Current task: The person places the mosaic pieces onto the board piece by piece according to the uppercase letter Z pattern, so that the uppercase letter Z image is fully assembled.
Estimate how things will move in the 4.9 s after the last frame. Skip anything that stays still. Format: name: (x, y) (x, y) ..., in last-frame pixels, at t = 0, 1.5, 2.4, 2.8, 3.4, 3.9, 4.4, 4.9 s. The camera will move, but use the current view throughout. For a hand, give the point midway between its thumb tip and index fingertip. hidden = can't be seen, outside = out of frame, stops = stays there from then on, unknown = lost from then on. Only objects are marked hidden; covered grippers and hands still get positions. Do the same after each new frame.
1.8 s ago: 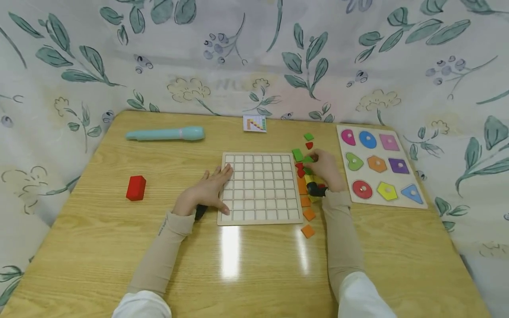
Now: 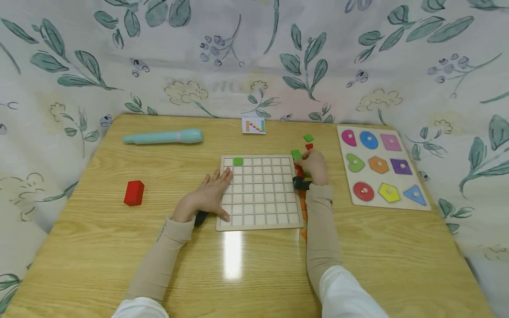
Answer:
green square tile: (298, 158) (247, 160) stops
green square tile: (296, 153) (296, 153) (297, 152) (298, 152) (287, 146) (260, 159) stops
right hand: (294, 159) (244, 158) (279, 143) (290, 150) (283, 144) (256, 156) (252, 161) (269, 146)

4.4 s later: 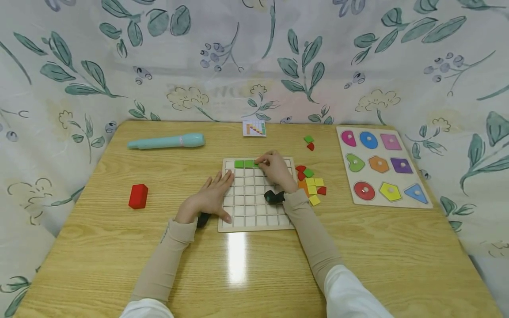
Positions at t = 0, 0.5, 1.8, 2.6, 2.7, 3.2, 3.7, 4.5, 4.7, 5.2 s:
green square tile: (309, 139) (309, 139) (312, 150) (276, 152) (271, 159) (266, 164) stops
green square tile: (309, 173) (309, 173) (309, 173) (309, 173) (309, 173) (309, 173) (309, 173) (309, 162) (306, 158) (279, 162)
right hand: (252, 163) (269, 148) (307, 146) (274, 151) (269, 155) (262, 164) (300, 157) (303, 161) (302, 155) (276, 158)

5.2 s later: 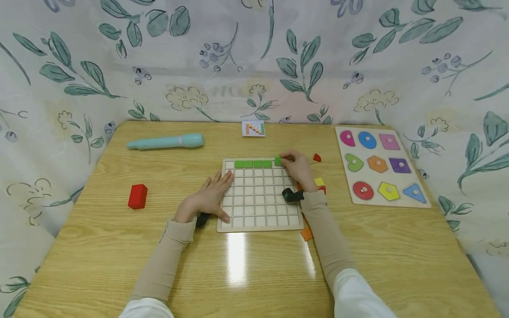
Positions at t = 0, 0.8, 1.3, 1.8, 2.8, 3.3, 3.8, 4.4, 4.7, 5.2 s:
yellow square tile: (319, 182) (319, 182) (319, 182) (316, 177) (271, 169) (267, 173) stops
yellow square tile: hidden hidden (313, 195) (313, 195) (313, 195) (313, 195) (313, 195) (313, 195) (314, 193) (313, 178)
yellow square tile: (315, 203) (315, 203) (315, 203) (315, 203) (315, 203) (315, 203) (315, 203) (315, 203) (315, 203) (311, 189)
right hand: (275, 158) (288, 159) (316, 177) (312, 176) (268, 167) (263, 171) (284, 164) (308, 195) (309, 194) (306, 180)

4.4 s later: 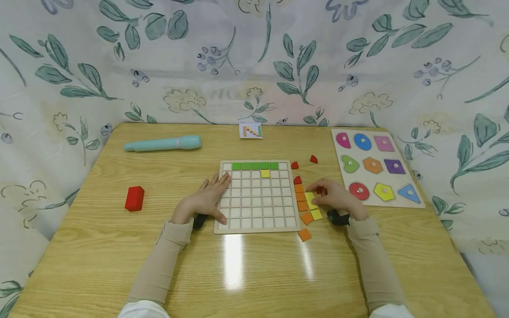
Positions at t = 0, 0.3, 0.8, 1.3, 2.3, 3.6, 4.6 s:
yellow square tile: (309, 196) (311, 194) (309, 179) (297, 168) (256, 182) stops
yellow square tile: (313, 205) (313, 205) (308, 190) (309, 189) (309, 189) (309, 188) (246, 188)
right hand: (305, 196) (306, 195) (303, 181) (293, 168) (252, 179) (305, 188) (242, 188)

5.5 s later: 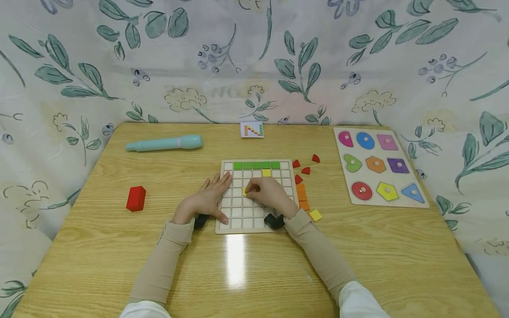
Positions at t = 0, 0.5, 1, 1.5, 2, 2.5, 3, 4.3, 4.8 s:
yellow square tile: (315, 215) (315, 215) (315, 214) (323, 197) (259, 182) (236, 198) stops
orange square tile: (306, 235) (306, 235) (306, 235) (306, 235) (306, 235) hidden hidden (307, 232) (310, 209)
orange square tile: (307, 219) (307, 219) (307, 219) (307, 219) (307, 219) (307, 219) (307, 219) (308, 218) (303, 198)
orange square tile: (304, 205) (304, 205) (304, 205) (304, 205) (304, 205) (304, 205) (304, 205) (309, 195) (311, 188)
orange square tile: (302, 196) (302, 196) (302, 196) (302, 196) (302, 196) (302, 196) (302, 196) (302, 187) (301, 184)
orange square tile: (301, 188) (301, 188) (301, 188) (301, 188) (301, 188) (301, 188) (301, 188) (299, 180) (299, 177)
right hand: (242, 194) (262, 187) (311, 206) (317, 199) (257, 183) (231, 196) (228, 204) (300, 214) (301, 204)

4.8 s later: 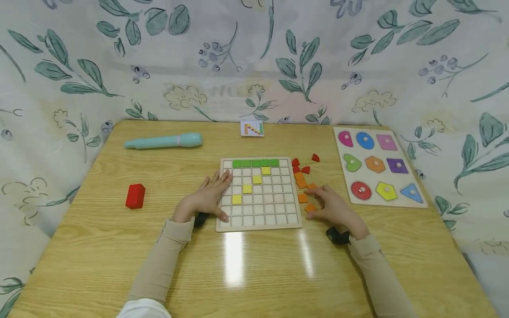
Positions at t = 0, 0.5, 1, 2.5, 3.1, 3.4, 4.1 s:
orange square tile: (310, 208) (309, 181) hidden (289, 182) (239, 203) stops
orange square tile: (303, 198) (299, 182) stops
orange square tile: (312, 187) (312, 164) hidden (312, 163) stops
orange square tile: (301, 184) (298, 174) hidden hidden (298, 174) stops
orange square tile: (299, 177) (297, 167) stops
red quarter-circle tile: (305, 170) (306, 157) stops
red quarter-circle tile: (297, 170) (296, 160) stops
right hand: (301, 203) (301, 182) (292, 172) (285, 183) (238, 202) (229, 206) (231, 200)

